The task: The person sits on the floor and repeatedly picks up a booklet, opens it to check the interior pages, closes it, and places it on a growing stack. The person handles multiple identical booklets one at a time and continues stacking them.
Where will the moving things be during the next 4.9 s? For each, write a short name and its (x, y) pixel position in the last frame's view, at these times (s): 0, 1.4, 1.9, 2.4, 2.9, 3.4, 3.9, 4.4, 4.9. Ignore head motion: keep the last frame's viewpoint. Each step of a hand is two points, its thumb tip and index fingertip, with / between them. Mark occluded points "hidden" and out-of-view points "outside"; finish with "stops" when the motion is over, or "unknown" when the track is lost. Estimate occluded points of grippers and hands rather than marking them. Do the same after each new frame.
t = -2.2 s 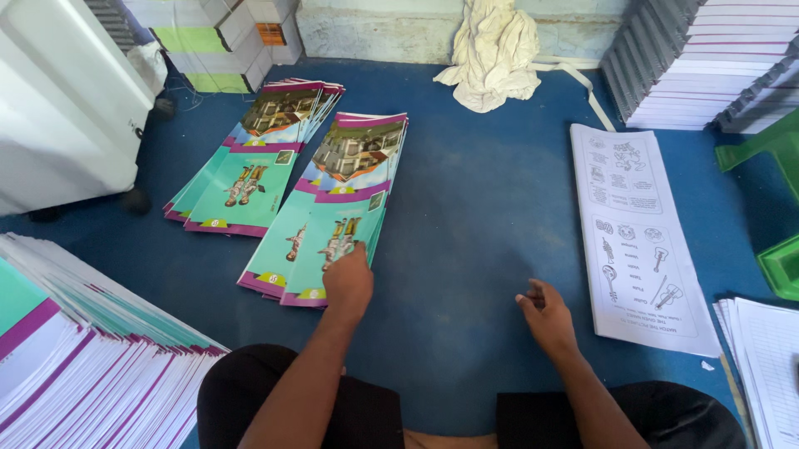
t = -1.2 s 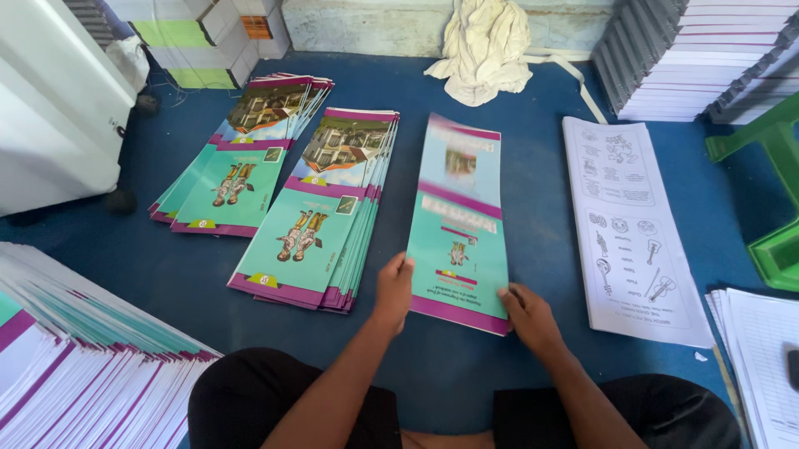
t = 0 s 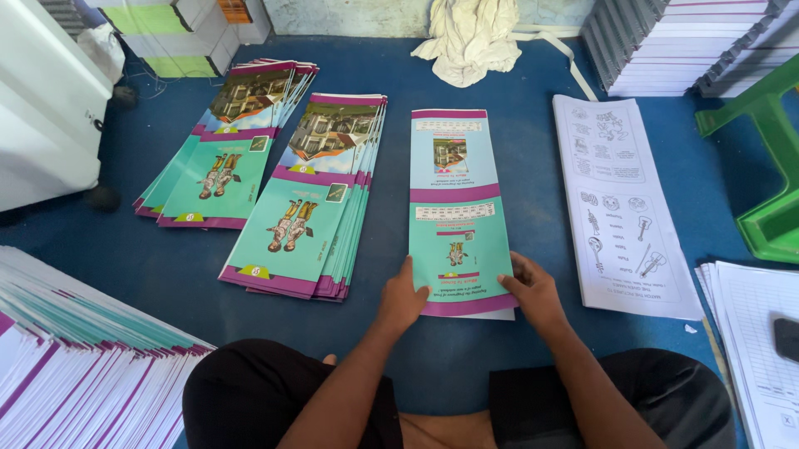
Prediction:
teal and purple booklet cover: (456, 206) (461, 208) (451, 211) (430, 209) (433, 205) (433, 200) (435, 201) (437, 201) (423, 205)
bundle of printed inner pages: (615, 195) (615, 195) (615, 195) (615, 195) (615, 195) (615, 195) (613, 192) (564, 197) (486, 200)
left hand: (426, 288)/(407, 256) (424, 262)/(417, 244) (391, 266)/(378, 228) (355, 291)/(326, 247) (374, 262)/(332, 238) (372, 261)/(331, 238) (368, 258)/(344, 237) (379, 257)/(356, 243) (378, 258)/(357, 245)
right hand: (500, 277)/(507, 255) (468, 309)/(486, 269) (470, 309)/(487, 269) (472, 308)/(489, 270) (492, 286)/(504, 270) (567, 259)/(581, 244) (591, 252)/(594, 252) (535, 250)/(541, 248) (455, 255)/(462, 255)

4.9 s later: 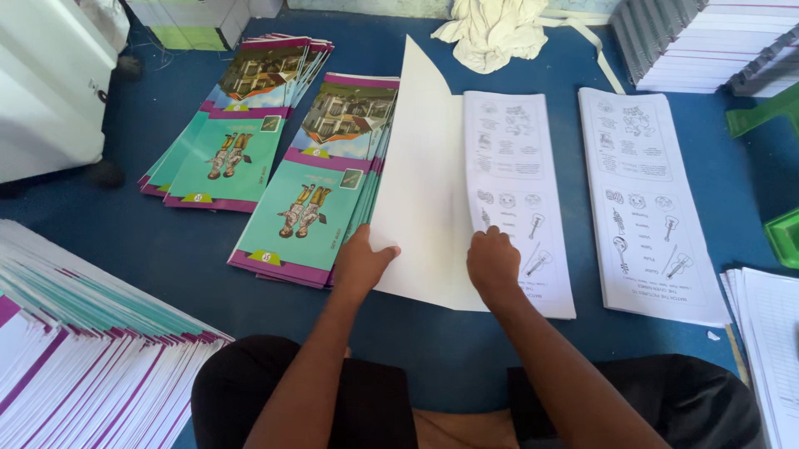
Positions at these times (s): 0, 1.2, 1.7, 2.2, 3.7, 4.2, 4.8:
teal and purple booklet cover: (447, 197) (445, 197) (486, 171) (505, 188) (497, 199) (516, 175) (513, 190)
bundle of printed inner pages: (513, 195) (503, 194) (532, 194) hidden hidden hidden hidden
left hand: (398, 250)/(376, 235) (428, 239)/(416, 222) (457, 229)/(474, 245) (485, 277)/(479, 262) (455, 268)/(454, 253) (446, 266)/(447, 259) (444, 266)/(449, 264)
right hand: (475, 250)/(482, 251) (522, 261)/(559, 251) (527, 258)/(560, 248) (555, 237)/(555, 253) (526, 208)/(521, 207) (544, 177)/(537, 159) (539, 193)/(536, 180)

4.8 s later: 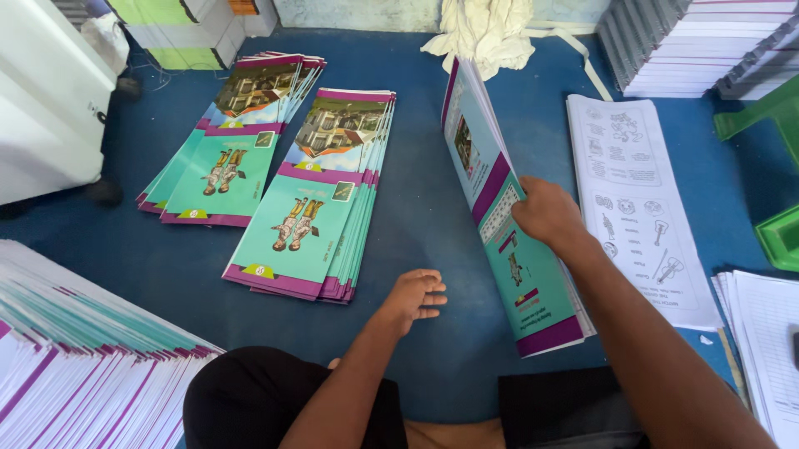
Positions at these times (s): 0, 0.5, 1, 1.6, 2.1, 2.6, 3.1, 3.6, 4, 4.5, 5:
teal and purple booklet cover: (497, 202) (473, 160) (490, 140) (496, 158) (496, 161) (417, 103) (227, 85) outside outside outside outside
left hand: (433, 279)/(439, 276) (427, 196)/(431, 193) (438, 161)/(438, 150) (442, 186)/(442, 173) (444, 194)/(445, 180) (372, 158)/(368, 136) (179, 130)/(180, 117) outside outside outside outside
right hand: (521, 205)/(519, 191) (516, 186)/(509, 164) (534, 171)/(536, 147) (536, 172)/(544, 143) (532, 175)/(541, 148) (501, 236)/(495, 215) (397, 236)/(383, 206) (166, 260)/(152, 224) outside outside outside

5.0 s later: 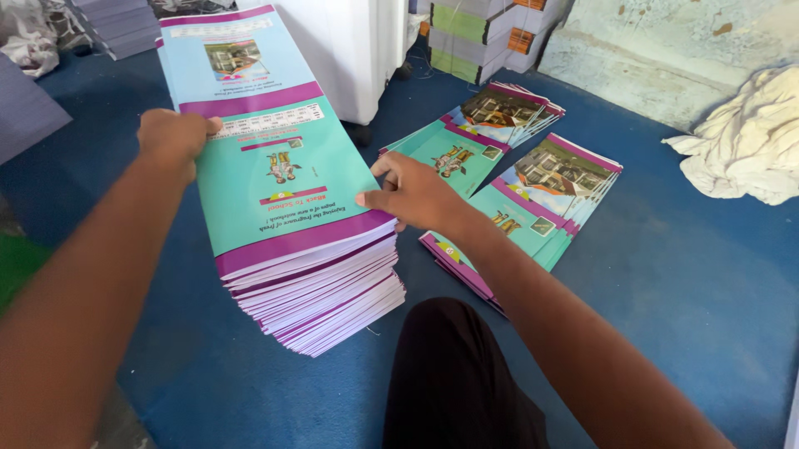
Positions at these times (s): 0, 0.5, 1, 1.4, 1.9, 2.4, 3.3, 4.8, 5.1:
teal and purple booklet cover: (256, 112) (254, 114) (259, 114) (279, 118) (279, 118) (279, 118) hidden hidden hidden
left hand: (217, 123)/(197, 125) (210, 126)/(187, 128) (214, 133)/(184, 132) (307, 100)/(291, 78) (542, 142)/(535, 134) (634, 285)/(626, 273) (581, 314)/(574, 282) (569, 310)/(563, 284) (569, 317)/(563, 277)
right hand: (359, 198)/(373, 182) (355, 200)/(363, 183) (358, 199)/(362, 173) (456, 171)/(456, 165) (627, 242)/(617, 243) (741, 353)/(732, 350) (763, 410)/(766, 406) (752, 409)/(757, 407) (751, 409)/(757, 407)

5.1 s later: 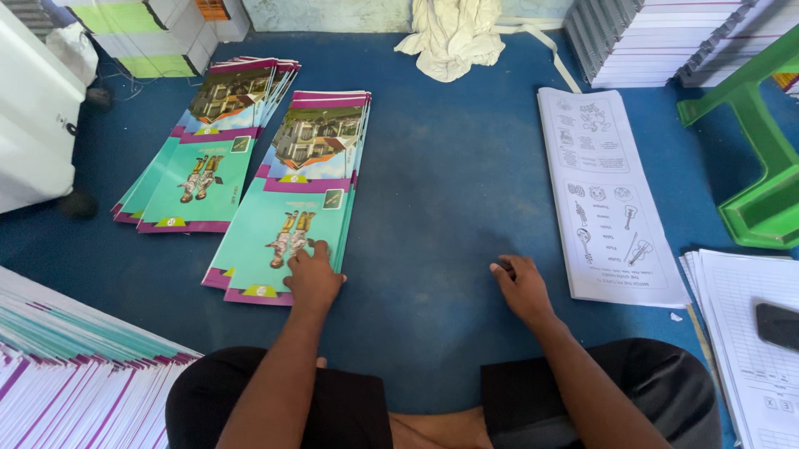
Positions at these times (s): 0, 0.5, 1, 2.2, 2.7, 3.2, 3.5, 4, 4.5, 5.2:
teal and purple booklet cover: (305, 190) (321, 189) (382, 164) (451, 193) (453, 196) (457, 191) (457, 189) (450, 188) (452, 190) (413, 199)
left hand: (343, 280)/(319, 246) (344, 263)/(340, 252) (372, 218)/(366, 199) (421, 262)/(412, 250) (433, 291)/(414, 259) (438, 298)/(426, 269) (456, 285)/(451, 272) (479, 250)/(476, 257) (439, 236)/(449, 235) (335, 226)/(333, 232)
right hand: (494, 265)/(502, 257) (494, 267)/(503, 259) (492, 268)/(501, 260) (500, 262)/(502, 256) (502, 266)/(507, 253) (503, 267)/(507, 248) (506, 254)/(497, 241) (478, 269)/(476, 241) (456, 297)/(464, 261) (445, 310)/(462, 268)

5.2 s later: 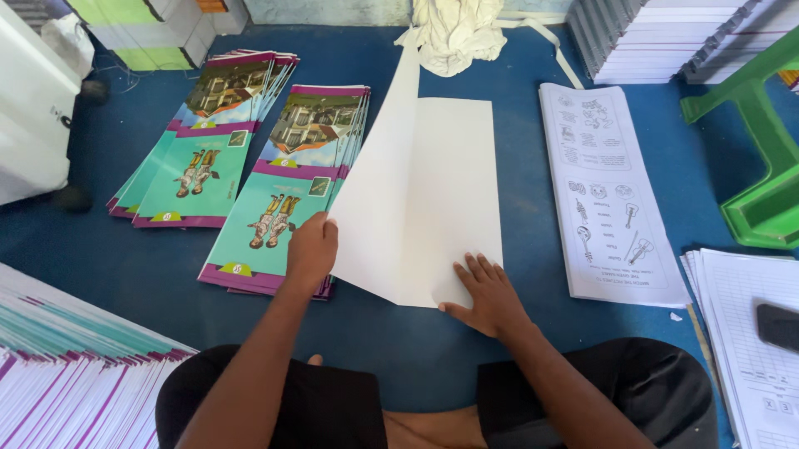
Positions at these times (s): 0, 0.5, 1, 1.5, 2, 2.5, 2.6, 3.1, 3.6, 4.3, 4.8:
bundle of printed inner pages: (602, 187) (602, 187) (602, 187) (602, 187) (602, 187) (602, 187) (602, 187) (605, 185) (598, 185) (504, 191) (485, 189)
left hand: (332, 221)/(331, 226) (319, 244)/(311, 234) (333, 257)/(329, 253) (331, 258)/(326, 254) (332, 258)/(326, 253) (333, 254)/(325, 240) (333, 254)/(325, 240) (333, 252)/(323, 239) (336, 251)/(325, 239) (336, 248)/(327, 235) (340, 247)/(331, 234)
right hand: (442, 305)/(460, 264) (450, 298)/(468, 258) (464, 288)/(483, 257) (464, 287)/(482, 258) (468, 282)/(484, 257) (559, 244)/(579, 224) (564, 248)/(587, 228) (580, 249)/(593, 241) (569, 240)/(575, 240) (466, 250)/(473, 253) (434, 259)/(454, 256)

